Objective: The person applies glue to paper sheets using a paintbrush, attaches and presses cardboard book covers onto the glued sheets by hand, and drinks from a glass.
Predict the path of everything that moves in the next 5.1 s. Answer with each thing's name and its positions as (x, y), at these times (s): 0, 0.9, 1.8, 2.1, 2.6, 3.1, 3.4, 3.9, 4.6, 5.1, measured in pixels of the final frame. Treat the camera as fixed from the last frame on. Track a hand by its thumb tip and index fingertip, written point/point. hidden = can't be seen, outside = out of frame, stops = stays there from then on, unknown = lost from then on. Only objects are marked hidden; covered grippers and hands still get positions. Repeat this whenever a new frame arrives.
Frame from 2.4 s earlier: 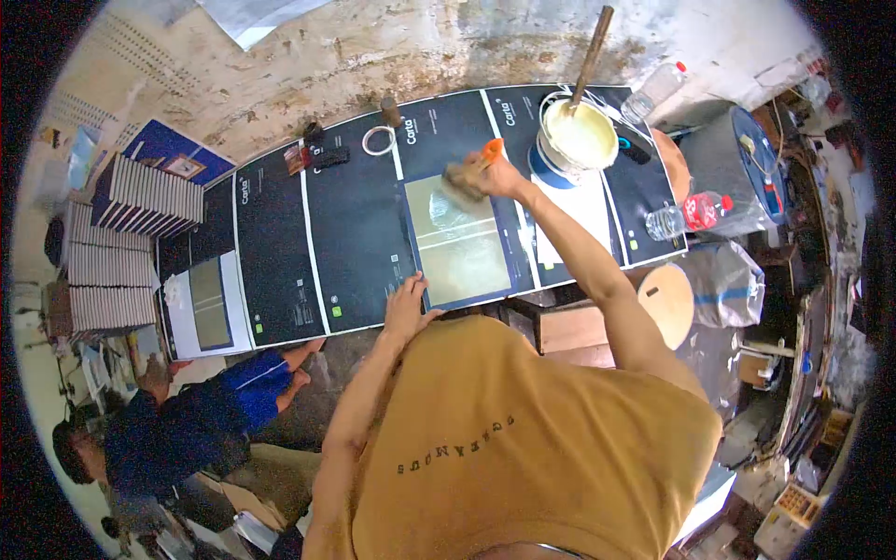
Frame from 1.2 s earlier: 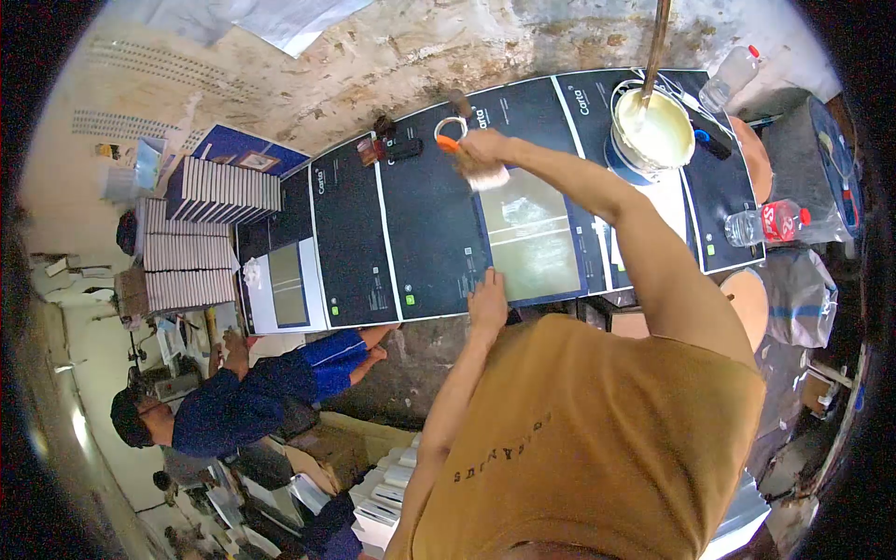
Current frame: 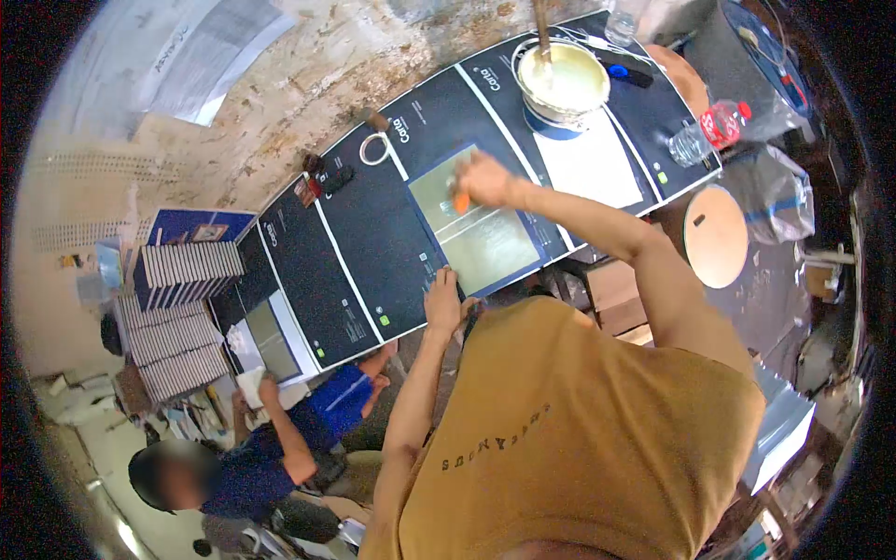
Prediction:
paintbrush with orange-tipped handle: (462, 190) (520, 172) (564, 235) (603, 262) (536, 175) (456, 144) (411, 168) (591, 123) (554, 230) (401, 223)
left hand: (474, 299)/(454, 275) (473, 305)/(450, 279) (469, 305)/(450, 280) (469, 305)/(449, 280) (469, 303)/(448, 276) (470, 302)/(450, 276) (470, 299)/(451, 274) (474, 195)/(464, 180) (452, 145)/(442, 161) (446, 145)/(440, 167)
right hand: (468, 192)/(460, 192) (510, 162)/(523, 176) (549, 222)/(558, 238) (583, 250)/(598, 261) (515, 173)/(534, 180) (442, 144)/(450, 137) (400, 175)/(406, 164) (588, 112)/(590, 103) (544, 228)/(543, 224) (403, 225)/(394, 215)

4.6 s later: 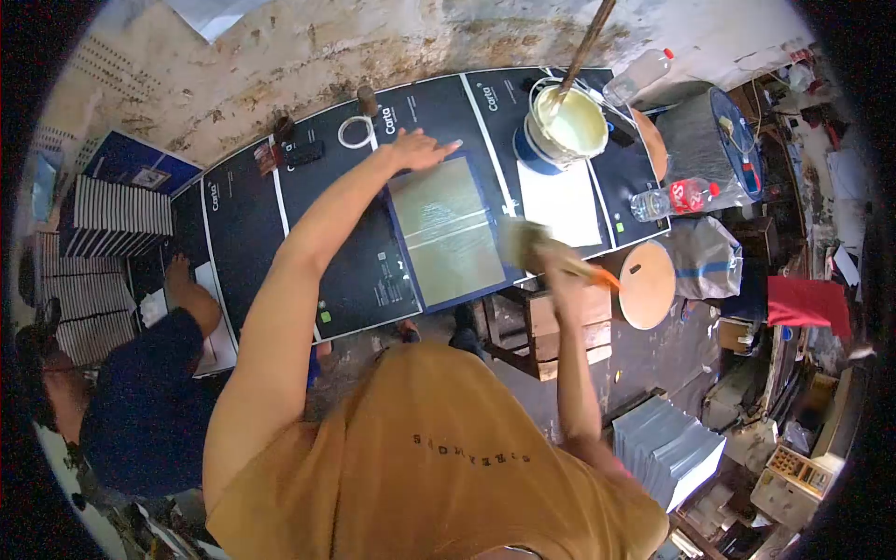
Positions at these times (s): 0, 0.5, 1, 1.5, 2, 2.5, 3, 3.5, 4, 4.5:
paintbrush with orange-tipped handle: (553, 256) (391, 216) (402, 257) (404, 312) (432, 333) (433, 344) (449, 311) (479, 310) (511, 297) (514, 274)
left hand: (458, 151)/(435, 164) (456, 149)/(431, 168) (454, 154)/(431, 158) (459, 163)/(435, 163) (460, 169)/(430, 167) (457, 167)/(433, 162) (462, 169)/(437, 166) (462, 169)/(436, 168) (457, 168)/(437, 163) (441, 171)/(438, 161)
right hand: (547, 253)/(541, 248) (392, 218)/(385, 205) (411, 263)/(404, 249) (411, 314)/(399, 298) (434, 333)/(421, 313) (442, 347)/(428, 334) (452, 311)/(439, 293) (481, 320)/(469, 306) (507, 300)/(503, 295) (514, 280)/(504, 273)

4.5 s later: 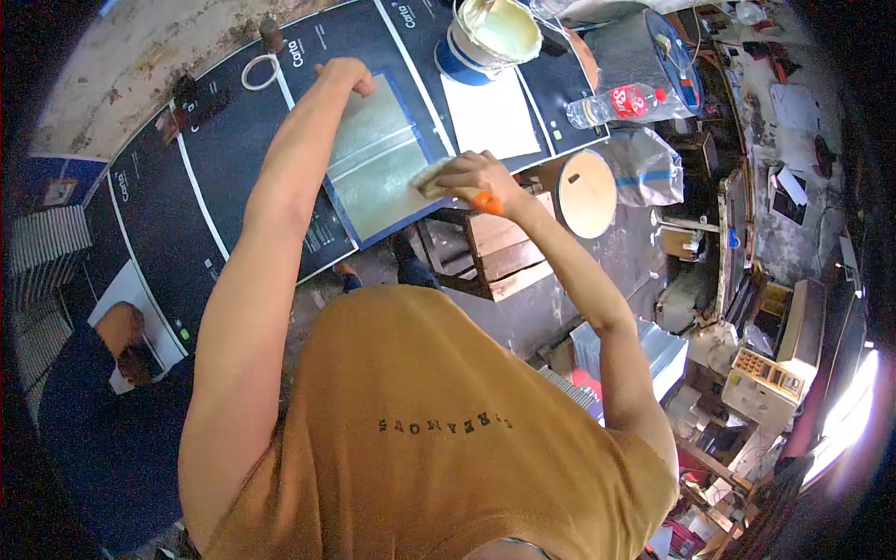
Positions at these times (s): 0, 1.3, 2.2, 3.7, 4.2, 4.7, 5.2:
paintbrush with orange-tipped handle: (455, 186) (399, 106) (402, 116) (397, 110) (409, 119) (404, 40) (310, 66)
left hand: (357, 90)/(354, 82) (386, 218)/(349, 201) (386, 221)/(345, 200) (388, 220)/(348, 201) stops
right hand: (456, 192)/(443, 187) (386, 118)/(383, 109) (400, 135)/(404, 115) (395, 126)/(398, 107) (393, 118)/(405, 120) (389, 52)/(401, 40) (303, 86)/(314, 70)

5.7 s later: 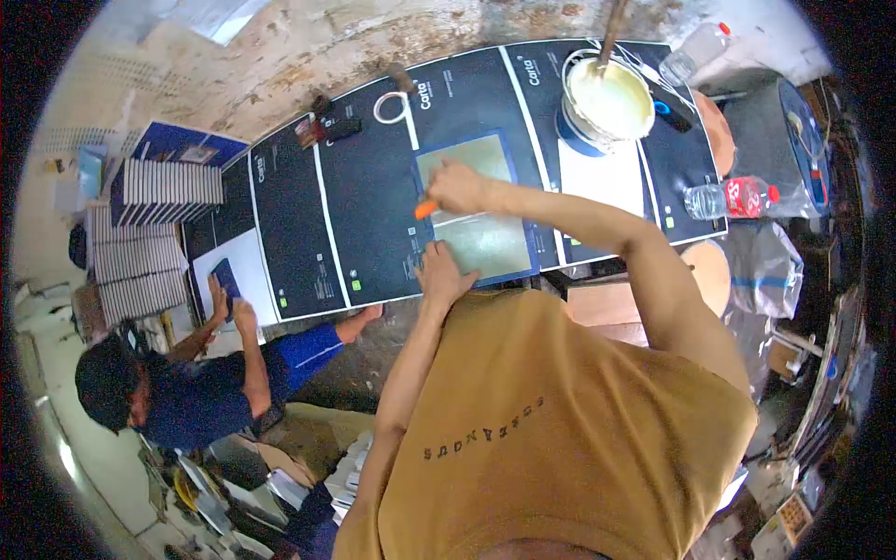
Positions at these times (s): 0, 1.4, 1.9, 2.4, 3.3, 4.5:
paintbrush with orange-tipped handle: (434, 200) (649, 303) (625, 294) (608, 201) (597, 173) (601, 175)
blue-edged cardboard book cover: (473, 211) (461, 209) (358, 228) (330, 236) stops
left hand: (474, 274)/(443, 247) (418, 213)/(408, 210) (322, 234)/(313, 232) (307, 231)/(292, 233) (370, 316)/(348, 328) (470, 243)/(439, 222)
right hand: (432, 203)/(436, 195) (649, 299)/(657, 299) (621, 288)/(629, 285) (607, 195)/(616, 206) (593, 166)/(608, 172) (460, 198)/(470, 159)

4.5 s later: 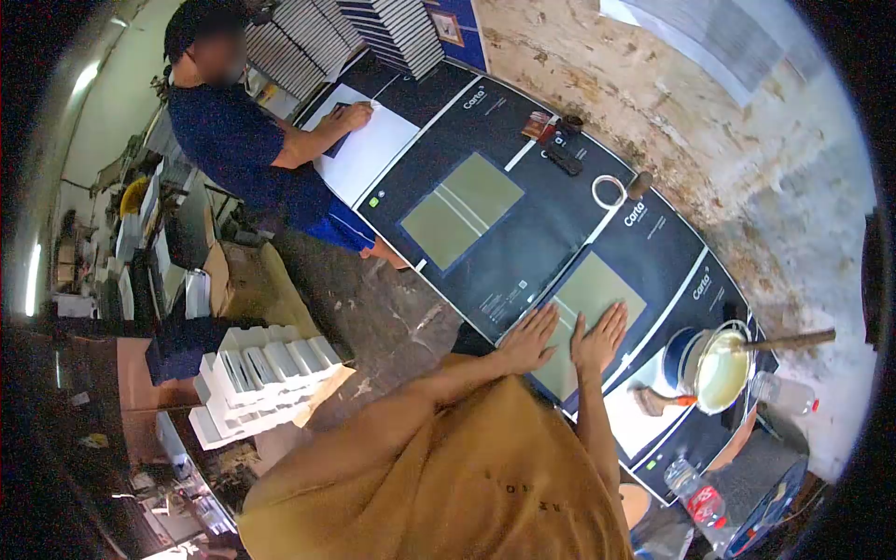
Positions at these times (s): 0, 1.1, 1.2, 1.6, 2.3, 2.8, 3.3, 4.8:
glass of dark drink: (568, 127) (568, 127) (568, 127) (568, 127) (568, 127) (568, 127) (568, 127) (688, 319)
left hand: (555, 350)/(555, 313) (555, 345)/(555, 313) (555, 345)/(555, 312) (554, 346)/(554, 313) (553, 347)/(554, 313) (556, 179)/(525, 151) (589, 138)/(546, 107) (697, 266)/(647, 78)

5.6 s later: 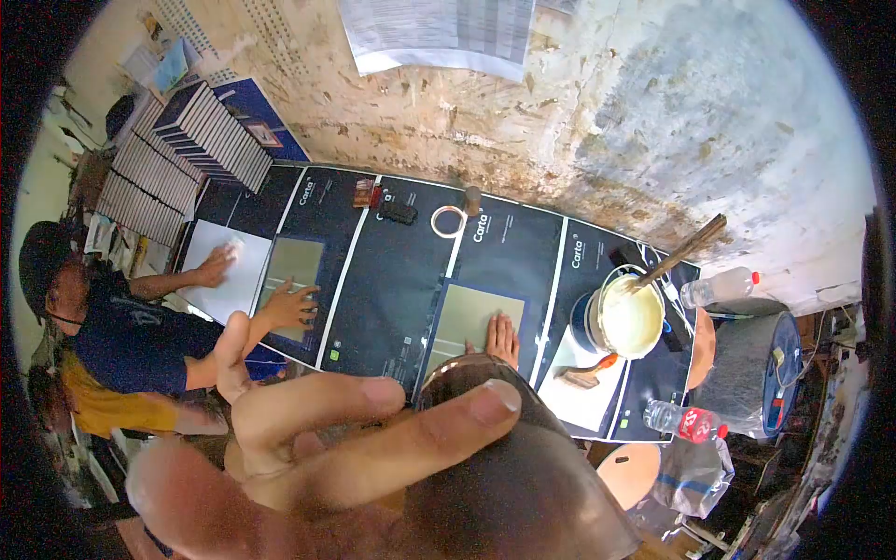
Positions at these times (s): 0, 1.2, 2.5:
glass of dark drink: (511, 469) (417, 302) (400, 179)
left hand: (460, 413)/(362, 360) (323, 225)/(202, 178) (415, 181)/(376, 164)

